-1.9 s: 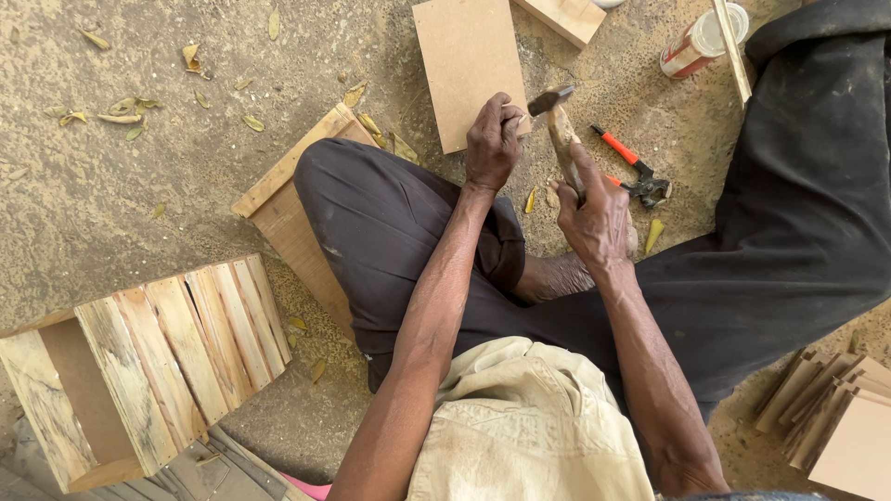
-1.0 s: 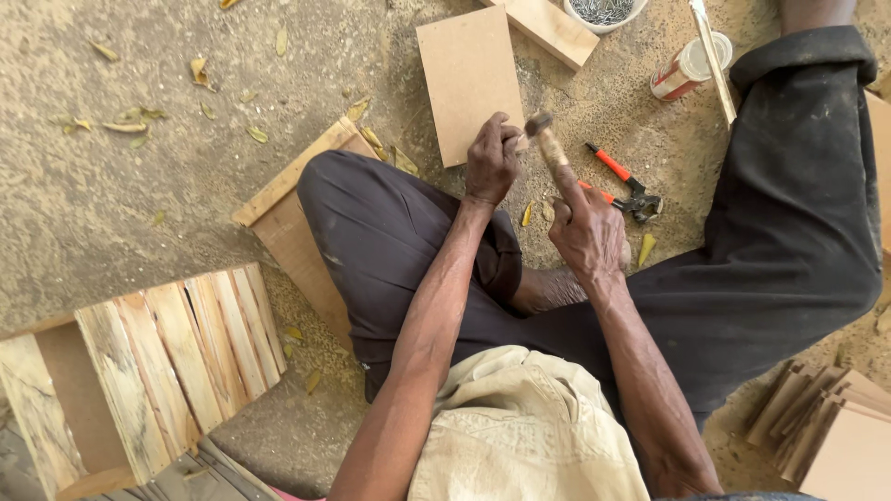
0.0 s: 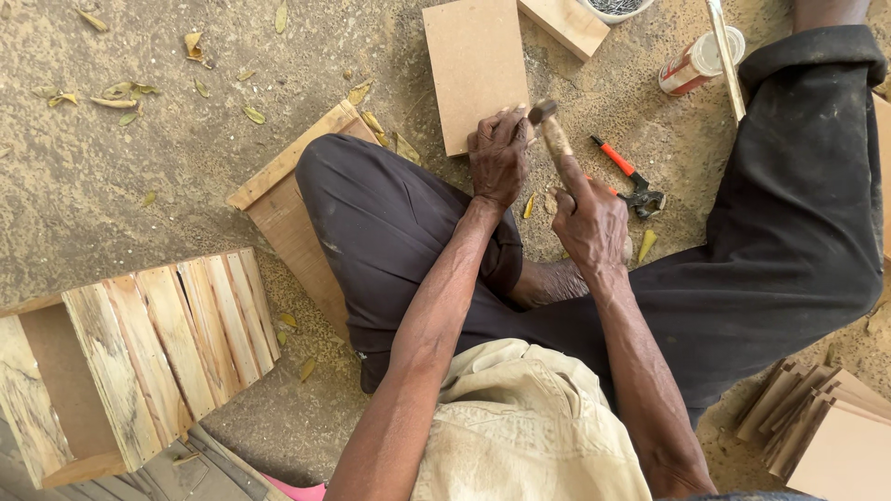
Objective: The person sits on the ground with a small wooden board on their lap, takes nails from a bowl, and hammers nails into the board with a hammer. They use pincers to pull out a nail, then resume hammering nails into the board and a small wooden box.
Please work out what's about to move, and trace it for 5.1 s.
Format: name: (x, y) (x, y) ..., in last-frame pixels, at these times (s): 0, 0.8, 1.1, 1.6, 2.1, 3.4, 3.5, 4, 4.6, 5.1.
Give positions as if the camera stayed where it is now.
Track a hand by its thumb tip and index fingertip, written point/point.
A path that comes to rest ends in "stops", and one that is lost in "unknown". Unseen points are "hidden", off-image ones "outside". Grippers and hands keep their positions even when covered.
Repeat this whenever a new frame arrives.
hammer with wooden handle: (560, 149) (553, 163) (553, 159) (556, 156) (552, 165) (563, 158) (558, 160) (567, 158) (606, 154) (606, 154)
left hand: (522, 142)/(526, 124) (525, 136)/(526, 115) (520, 144)/(513, 111) (522, 137)/(514, 112) (525, 135)/(515, 110) (524, 137)/(517, 112) (525, 135)/(517, 115) (518, 144)/(515, 113) (514, 138)/(527, 90) (507, 145)/(522, 98)
right hand: (562, 193)/(566, 154) (563, 201)/(559, 156) (559, 197)/(558, 157) (563, 195)/(562, 163) (566, 200)/(556, 165) (568, 195)/(564, 159) (566, 197)/(563, 161) (572, 197)/(570, 161) (569, 172)/(583, 113) (535, 163)/(576, 103)

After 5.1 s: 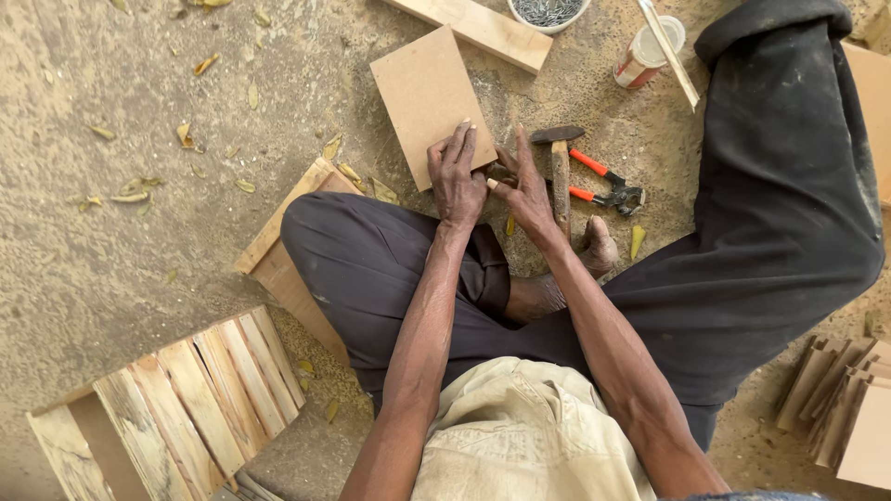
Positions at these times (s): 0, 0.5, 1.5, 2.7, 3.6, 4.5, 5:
pincers with orange handles: (607, 189) (599, 176) (577, 218) (496, 143) (476, 146) (477, 128) (488, 149)
left hand: (469, 173)/(472, 129) (475, 174)/(467, 132) (469, 162)/(474, 146) (457, 142)/(465, 137) (490, 166)/(474, 143) stops
right hand: (496, 188)/(524, 124) (574, 197)/(571, 174) (569, 228)/(561, 215) (480, 147)/(480, 131) (441, 127)/(446, 129) (435, 88)/(446, 91) (449, 161)/(453, 157)

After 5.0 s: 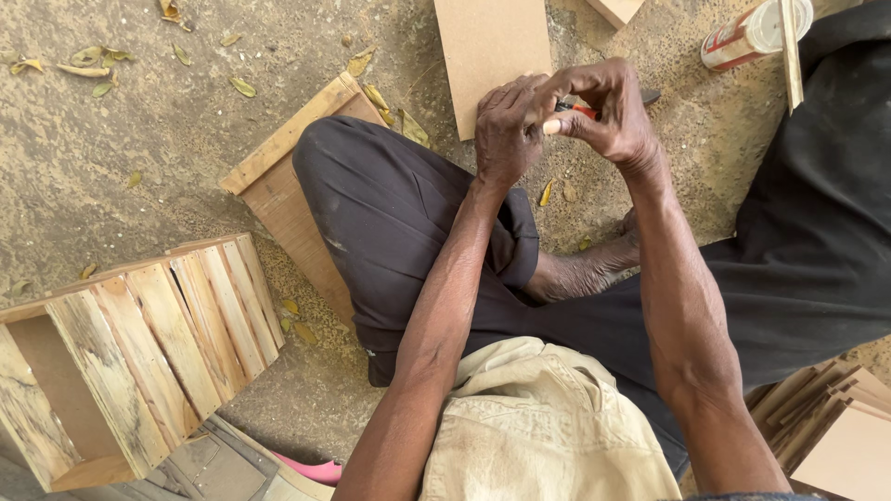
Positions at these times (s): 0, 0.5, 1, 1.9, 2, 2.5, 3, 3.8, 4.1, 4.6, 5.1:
pincers with orange handles: (574, 109) (561, 85) (565, 70) (559, 80) (565, 72) (564, 94) (575, 87) (565, 81) (562, 67) (583, 48) (634, 117)
left hand: (543, 122)/(538, 78) (555, 121)/(544, 79) (552, 115)/(538, 68) (556, 111)/(538, 71) (551, 116)/(536, 73) (540, 126)/(537, 78) (551, 121)/(542, 72) (554, 125)/(540, 72) (547, 125)/(538, 71) (550, 122)/(540, 76) (557, 103)/(557, 100)
right hand: (550, 116)/(550, 111) (558, 24)/(563, 36) outside outside/(580, 19) outside (583, 68)/(590, 32) (642, 32)/(602, 28) (658, 17)/(567, 35) outside outside (765, 62)/(687, 39)

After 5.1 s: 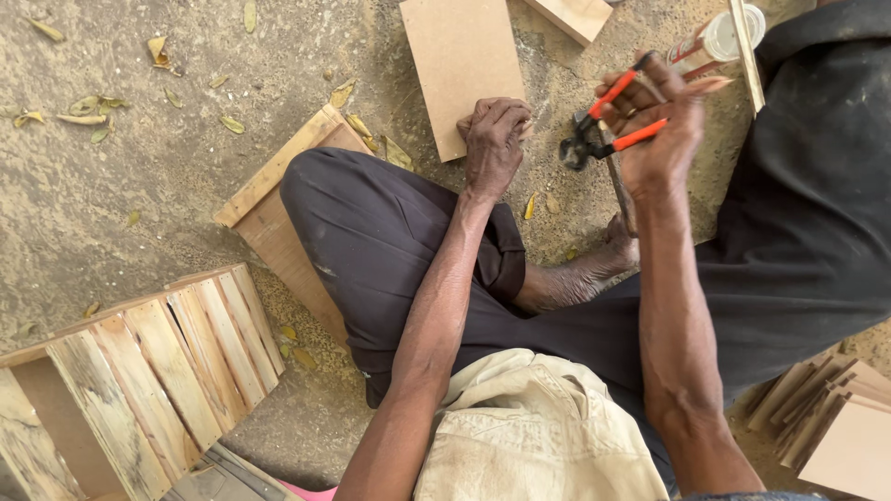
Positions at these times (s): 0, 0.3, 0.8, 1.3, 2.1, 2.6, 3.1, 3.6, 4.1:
pincers with orange handles: (599, 132) (589, 135) (551, 106) (540, 108) (607, 116) (681, 125) (702, 196) (704, 193) (666, 200)
left hand: (529, 122)/(529, 119) (528, 124)/(528, 120) (508, 110)/(518, 100) (504, 108)/(513, 96) (520, 114)/(532, 100) (525, 121)/(555, 119) (541, 122)/(563, 117) (638, 33)/(620, 47) outside
right hand: (712, 75)/(642, 57) (683, 91)/(626, 62) (627, 80)/(582, 30) (609, 76)/(553, 58) (746, 71)/(676, 55) (853, 125)/(793, 75) (795, 121)/(740, 116) (689, 190)/(739, 164) (669, 198)/(686, 164)

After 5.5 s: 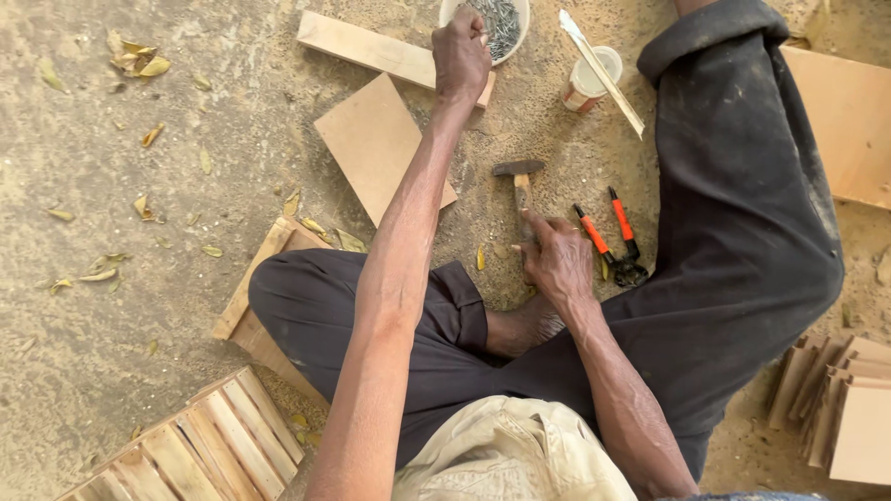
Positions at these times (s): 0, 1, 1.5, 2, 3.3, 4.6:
hammer with wooden handle: (525, 209) (525, 210) (526, 211) (518, 219) (497, 215) (480, 213)
left hand: (482, 24)/(489, 22) (419, 195)/(418, 185) (419, 196)/(417, 185) (421, 189)/(420, 186) (429, 194)/(420, 181) (432, 196)/(422, 187)
right hand: (526, 244)/(526, 209) (518, 242)/(519, 202) (519, 247)/(516, 203) (512, 245)/(527, 210) (493, 265)/(498, 218) (489, 263)/(476, 233)

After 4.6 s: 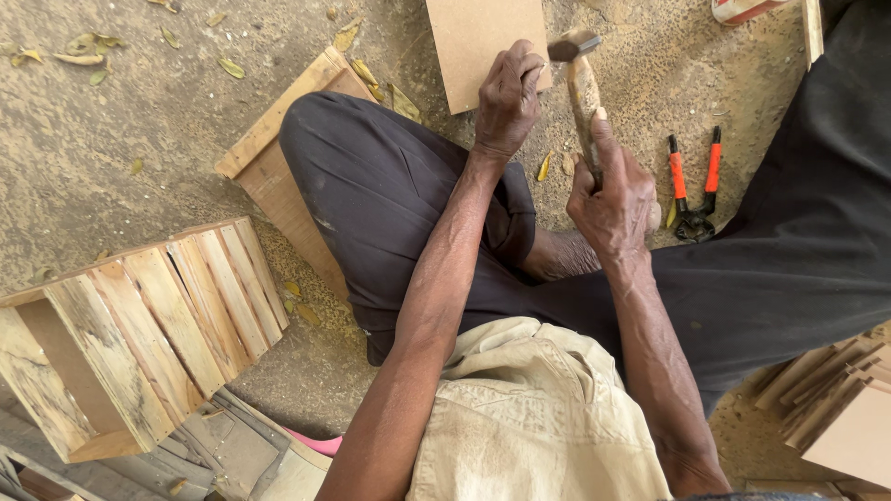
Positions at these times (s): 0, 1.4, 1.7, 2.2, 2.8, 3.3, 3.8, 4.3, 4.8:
hammer with wooden handle: (586, 106) (567, 104) (570, 104) (581, 106) (585, 105) (579, 98) (571, 102) (579, 99) (593, 106)
left hand: (539, 67)/(534, 50) (535, 84)/(527, 52) (534, 87)/(528, 52) (529, 85)/(508, 32) (543, 91)/(510, 33) stops

